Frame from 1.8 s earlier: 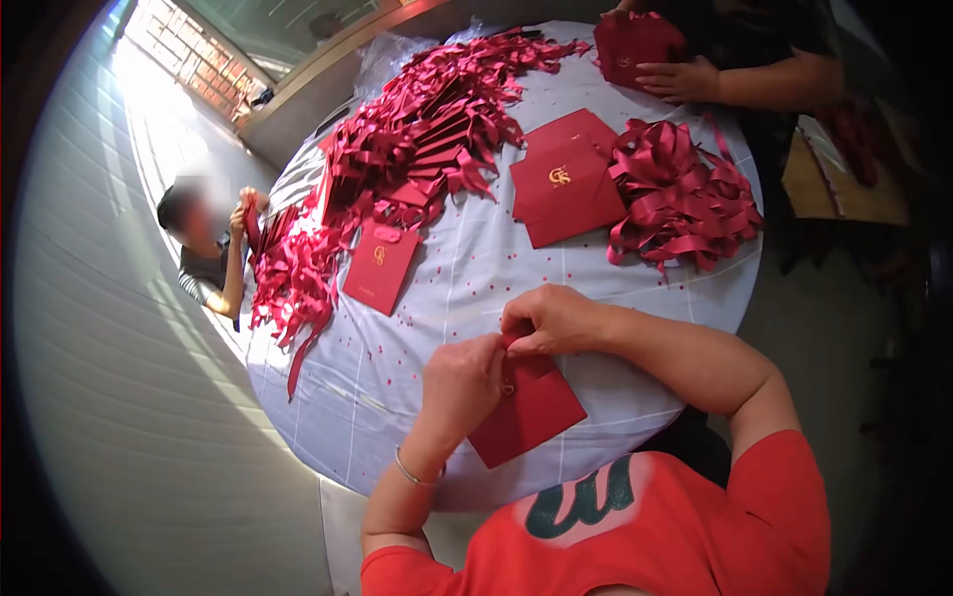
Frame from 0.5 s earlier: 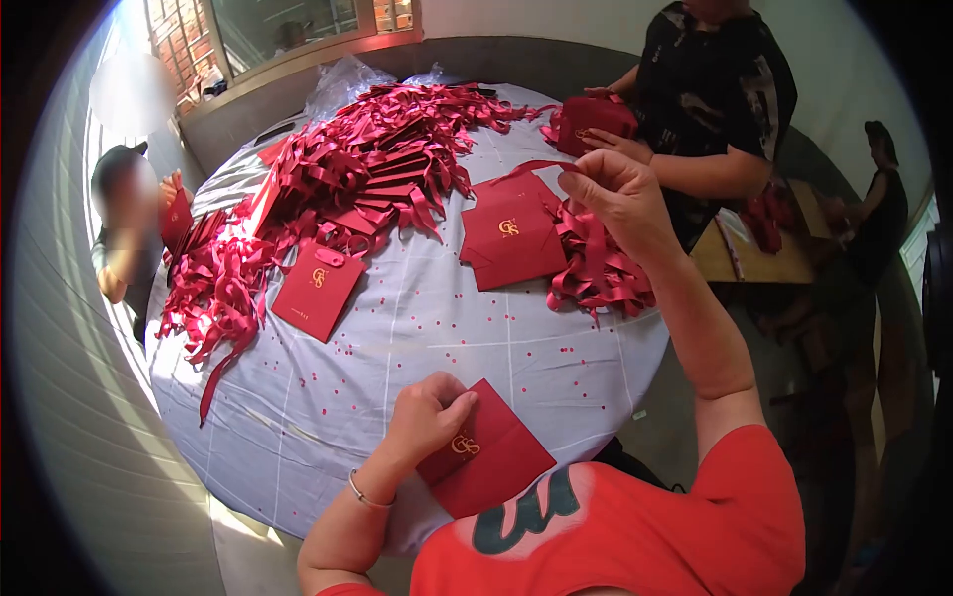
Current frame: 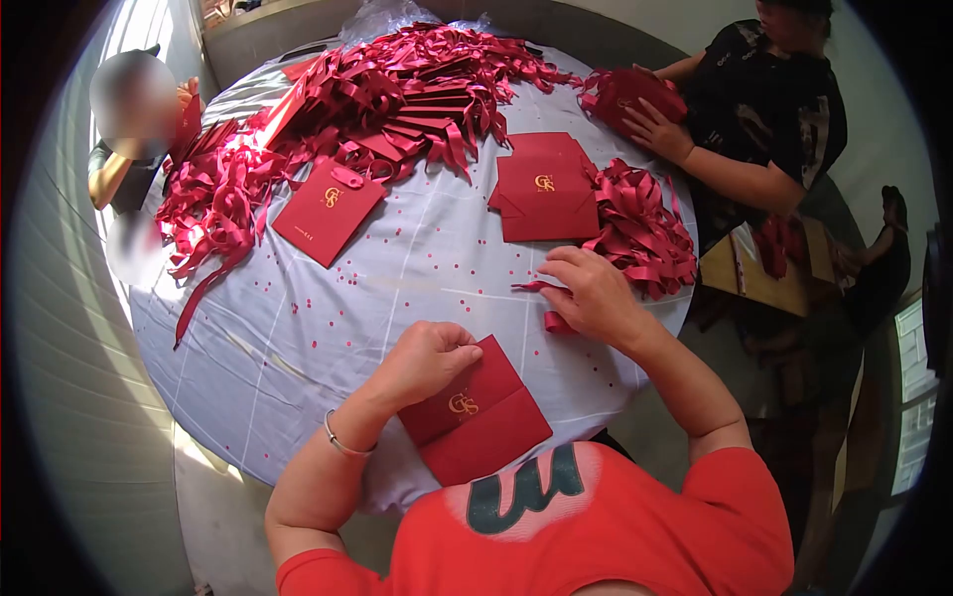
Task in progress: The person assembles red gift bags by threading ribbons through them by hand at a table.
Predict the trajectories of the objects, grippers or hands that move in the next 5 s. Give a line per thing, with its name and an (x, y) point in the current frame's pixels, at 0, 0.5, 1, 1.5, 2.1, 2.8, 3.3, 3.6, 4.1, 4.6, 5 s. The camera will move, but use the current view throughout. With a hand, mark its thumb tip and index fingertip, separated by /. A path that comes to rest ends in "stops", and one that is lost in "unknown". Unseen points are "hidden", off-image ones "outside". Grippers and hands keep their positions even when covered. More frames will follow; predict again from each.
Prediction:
red satin ribbon: (548, 302) (552, 321) (537, 332) (531, 334) (540, 324) (530, 389) (553, 392) (538, 376) (517, 369) (538, 362) (534, 333)
left hand: (477, 349)/(471, 352) (472, 350)/(481, 355) (469, 348)/(483, 353) (462, 353)/(479, 353) (457, 358)/(475, 359) (470, 367)/(468, 355) (487, 381)/(477, 365) (488, 371)/(476, 357) (481, 365)/(483, 346) (478, 364)/(477, 356) (475, 360)/(472, 353)
right hand: (549, 295)/(549, 274) (522, 320)/(521, 313) (508, 349)/(502, 339) (501, 352)/(500, 343) (495, 370)/(494, 363) (488, 342)/(482, 332) (488, 370)/(467, 364) (472, 321)/(467, 305) (548, 385)/(548, 365) (636, 380)/(609, 350) (646, 310)/(613, 276)

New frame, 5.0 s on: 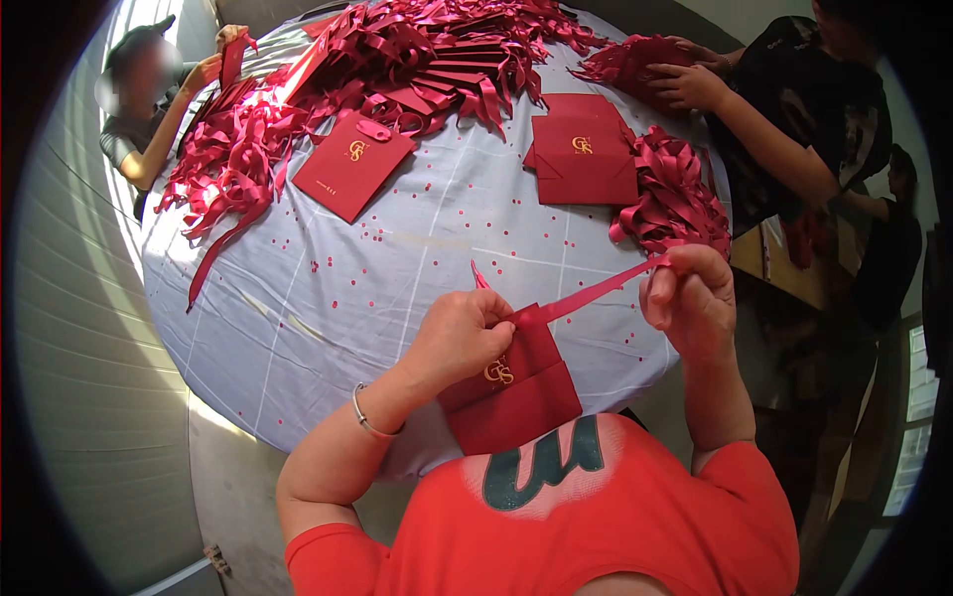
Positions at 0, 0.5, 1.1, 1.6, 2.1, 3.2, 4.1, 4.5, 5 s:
red gift bag with gold logo: (506, 383) (505, 382) (507, 385) (508, 383) (514, 379) (504, 383) (512, 381) (530, 376) (531, 381)
red satin ribbon: (575, 301) (574, 302) (538, 326) (539, 332) (546, 331) (506, 314) (513, 339) (546, 387) (536, 390)
left hand: (506, 326)/(503, 318) (500, 324)/(501, 318) (486, 327)/(497, 308) (469, 341)/(481, 326) (466, 339)/(478, 336) (465, 337)/(470, 343) (473, 351)/(473, 340) (485, 365)/(496, 357) (467, 364)/(483, 358)
right hand: (698, 287)/(667, 247) (699, 279)/(665, 252) (529, 313)/(525, 300) (531, 321)/(526, 312) (540, 313)/(534, 307) (496, 354)/(488, 343) (498, 310)/(493, 308) (493, 343)/(477, 335) (486, 343)/(473, 324)

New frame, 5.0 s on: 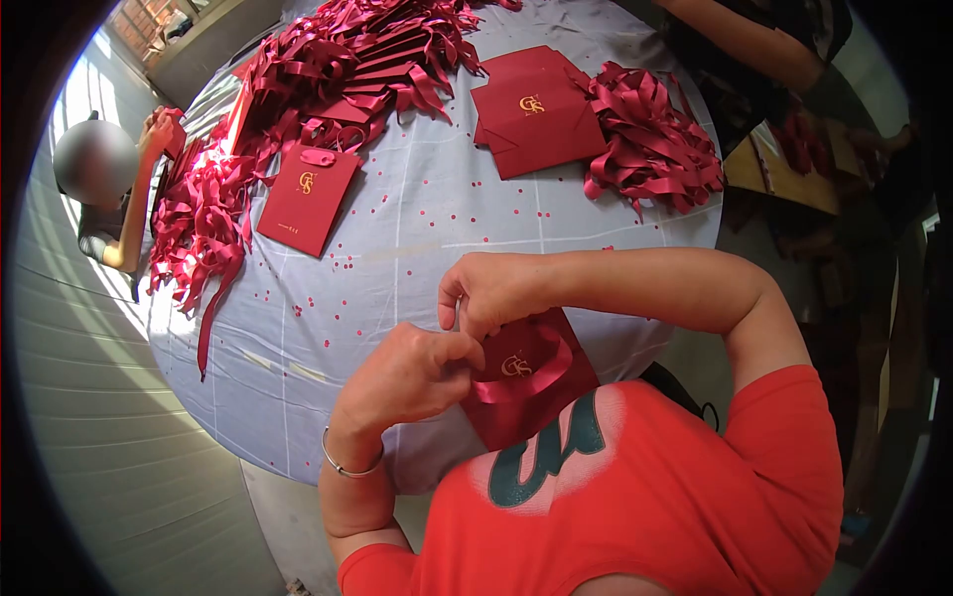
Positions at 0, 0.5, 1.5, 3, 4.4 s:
red gift bag with gold logo: (526, 377) (525, 374) (501, 377) (486, 383) (482, 381)
red satin ribbon: (535, 383) (523, 356) (503, 354) (491, 367) (488, 355)
left hand: (456, 374)/(470, 364) (475, 372)/(483, 345) (452, 339)/(454, 320) (467, 404)/(459, 393) (494, 353)/(488, 330)
right hand: (472, 346)/(456, 328) (443, 292)/(440, 275) (549, 308)/(548, 301) (527, 276)/(525, 271) (524, 271)/(513, 266)

